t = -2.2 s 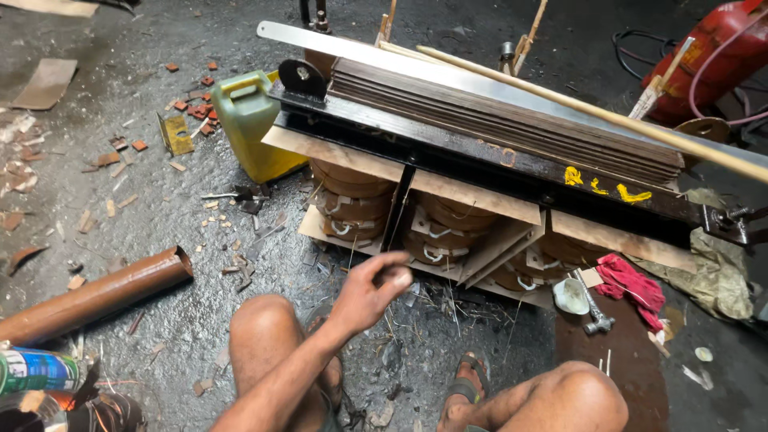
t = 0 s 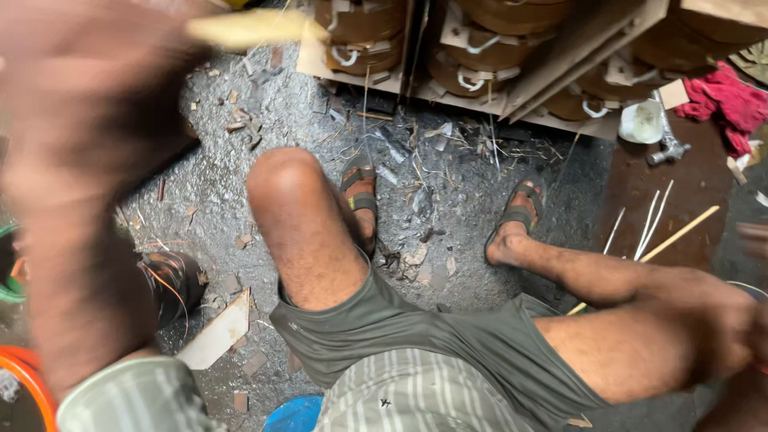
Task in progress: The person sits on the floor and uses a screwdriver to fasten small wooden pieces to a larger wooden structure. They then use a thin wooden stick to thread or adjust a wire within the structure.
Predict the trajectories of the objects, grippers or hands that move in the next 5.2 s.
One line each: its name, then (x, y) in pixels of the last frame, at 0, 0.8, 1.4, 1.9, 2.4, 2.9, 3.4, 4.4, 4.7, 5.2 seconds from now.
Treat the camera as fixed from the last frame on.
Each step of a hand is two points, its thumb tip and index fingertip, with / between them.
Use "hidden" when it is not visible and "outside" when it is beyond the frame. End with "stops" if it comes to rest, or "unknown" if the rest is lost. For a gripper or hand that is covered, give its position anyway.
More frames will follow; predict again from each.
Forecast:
long thin yellow stick: (258, 29) (264, 169) (289, 107) (339, 105) (346, 88) (300, 83) (366, 83) (451, 99) (438, 97) (438, 97)
left hand: (203, 75)/(208, 55) (278, 165)/(259, 159) (254, 103)/(260, 103) (298, 84)/(309, 88) (331, 68)/(338, 73) (347, 74)/(353, 76) (299, 52)/(306, 53) (357, 69)/(366, 66) (355, 68)/(365, 77) (327, 133)/(336, 138)
right hand: (715, 244)/outside (393, 197)/(393, 189) (414, 150)/(411, 149) (401, 112)/(393, 115) (423, 122)/(423, 118) (451, 84)/(443, 88) (493, 91)/(483, 95) (474, 236)/(483, 223) (570, 171)/(581, 159) (575, 69)/(584, 75)

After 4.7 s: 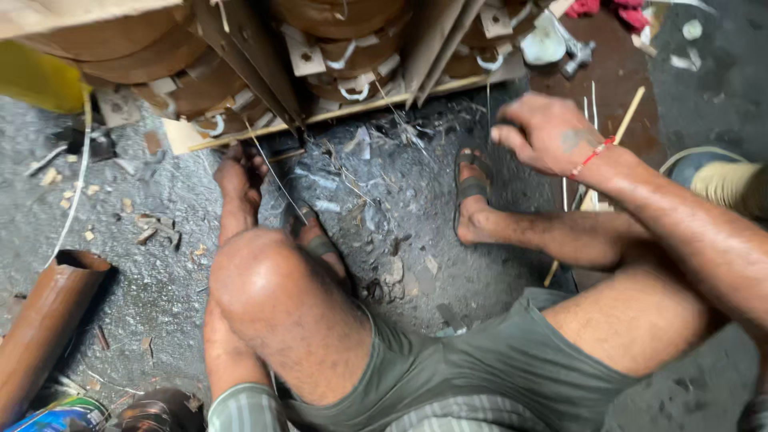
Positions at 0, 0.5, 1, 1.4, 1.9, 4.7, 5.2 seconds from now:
small metal knife: hidden hidden hidden hidden hidden (619, 230) (588, 273)
left hand: (231, 125)/(246, 128) (239, 201)/(251, 201) (244, 187)/(256, 191) (250, 142)/(261, 146) (280, 175)/(287, 171) unknown
right hand: (492, 138)/(497, 120) (448, 34)/(460, 37) (465, 29)/(470, 45) (442, 50)/(452, 63) (438, 67)/(440, 80) (584, 233)/(597, 239) (566, 268)/(560, 267)

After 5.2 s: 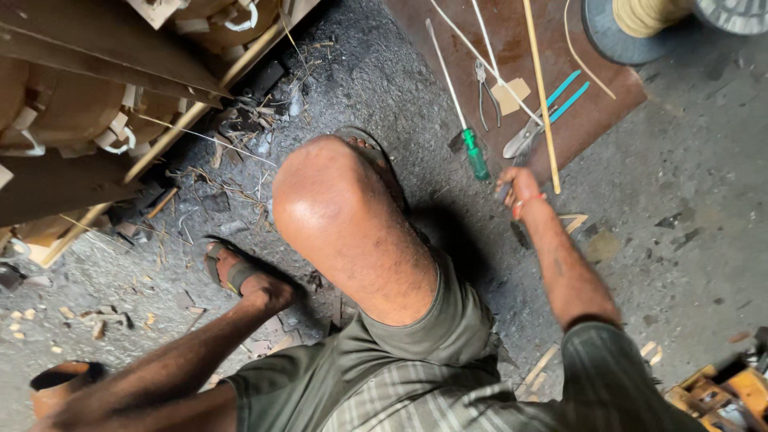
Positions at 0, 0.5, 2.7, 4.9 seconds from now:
long thin yellow stick: (540, 84) (540, 84) (647, 23) outside
right hand: (495, 167)/(491, 167) (456, 139)/(479, 131) (532, 114)/(538, 110) unknown

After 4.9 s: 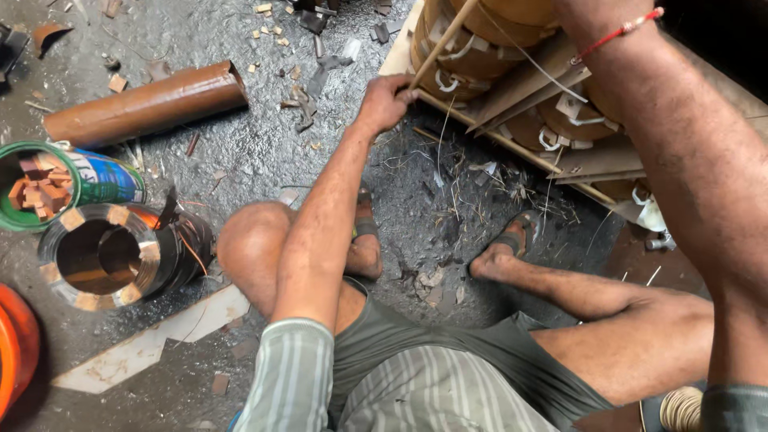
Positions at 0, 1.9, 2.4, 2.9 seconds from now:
long thin yellow stick: (446, 38) (439, 45) (431, 58) (430, 58)
left hand: (425, 90)/(426, 75) (426, 62)/(426, 36) outside outside

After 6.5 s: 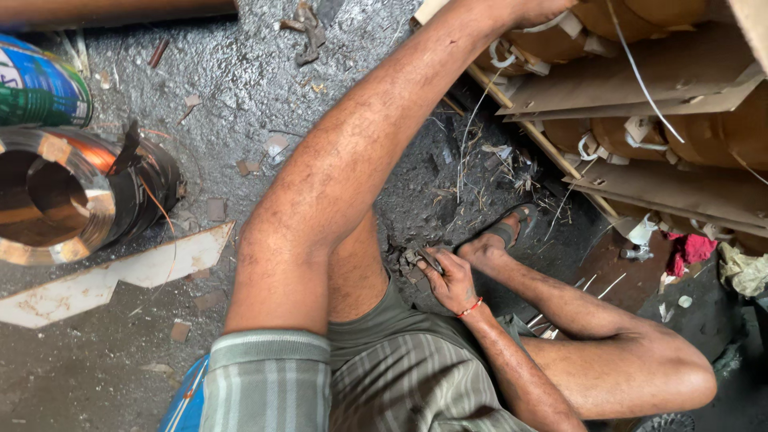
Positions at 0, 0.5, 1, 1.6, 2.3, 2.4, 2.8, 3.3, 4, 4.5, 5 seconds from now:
small metal knife: (430, 260) (426, 255) (417, 245) (415, 243) (426, 233) (453, 219) (765, 7) outside outside outside outside
right hand: (420, 264)/(424, 254) (418, 262)/(423, 244) (417, 262)/(423, 241) (416, 260)/(422, 239) (430, 253)/(437, 221) (459, 240)/(460, 212) outside outside (662, 32)/outside outside (699, 2)/outside

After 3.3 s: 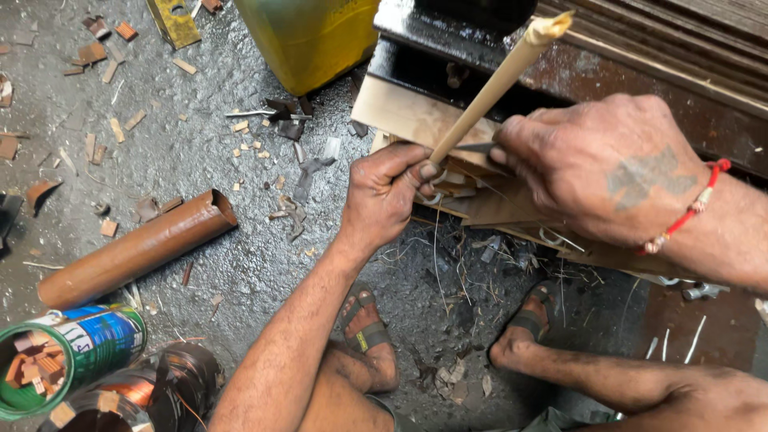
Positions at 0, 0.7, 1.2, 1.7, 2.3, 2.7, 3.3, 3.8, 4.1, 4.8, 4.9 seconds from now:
long thin yellow stick: (474, 114) (470, 144) (474, 135) (418, 81) (412, 123) (417, 146) (417, 141) (410, 141) (401, 142) (409, 137) (411, 135)
small metal knife: (482, 148) (484, 151) (490, 138) (713, 128) (659, 68) (581, 94) (503, 119) (509, 115) (460, 121) (508, 110) (510, 110)
left hand: (432, 167)/(438, 158) (429, 177)/(436, 170) (435, 172)/(441, 165) (404, 148)/(402, 140) (431, 126)/(416, 123) (437, 125)/(421, 118) (435, 106)/(433, 104) (425, 104)/(419, 98) (417, 103)/(411, 97) (423, 96)/(414, 86) (424, 96)/(417, 89)
right hand: (510, 161)/(523, 147) (503, 189)/(511, 151) (515, 160)/(524, 148) (519, 161)/(535, 120) (524, 138)/(544, 111) (532, 145)/(545, 120) (522, 140)/(545, 139) (581, 93)/(564, 60) (534, 108)/(539, 67) (549, 117)/(542, 90) (540, 121)/(544, 108)

